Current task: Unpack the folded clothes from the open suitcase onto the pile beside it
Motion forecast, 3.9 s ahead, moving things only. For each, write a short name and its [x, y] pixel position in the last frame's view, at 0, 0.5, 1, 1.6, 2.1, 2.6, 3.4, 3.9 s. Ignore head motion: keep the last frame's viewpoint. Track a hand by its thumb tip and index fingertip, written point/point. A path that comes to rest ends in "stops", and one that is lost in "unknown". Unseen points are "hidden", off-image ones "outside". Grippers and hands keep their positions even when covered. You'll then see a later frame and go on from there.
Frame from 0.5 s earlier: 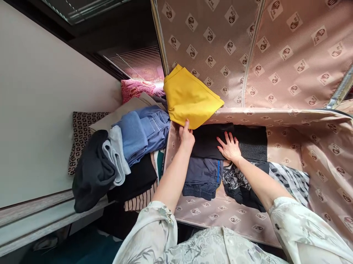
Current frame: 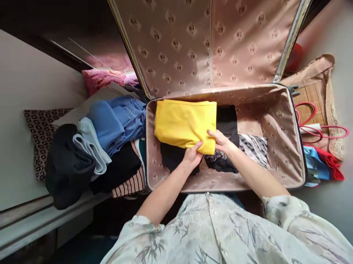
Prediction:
folded yellow garment: [186, 125] [205, 132] [240, 122] [242, 122] [242, 122] [242, 122] [239, 123] [238, 124]
left hand: [204, 142]/[200, 136] [192, 137]/[189, 133] [231, 139]/[228, 139] [218, 165]/[221, 157] [216, 170]/[224, 159] [218, 172]/[224, 168] [226, 141]/[227, 137] [228, 142]/[230, 130]
right hand: [206, 133]/[201, 131] [218, 133]/[218, 124] [255, 129]/[262, 118] [244, 146]/[235, 135] [250, 160]/[245, 149] [249, 167]/[240, 161] [254, 125]/[259, 112] [245, 122]/[248, 112]

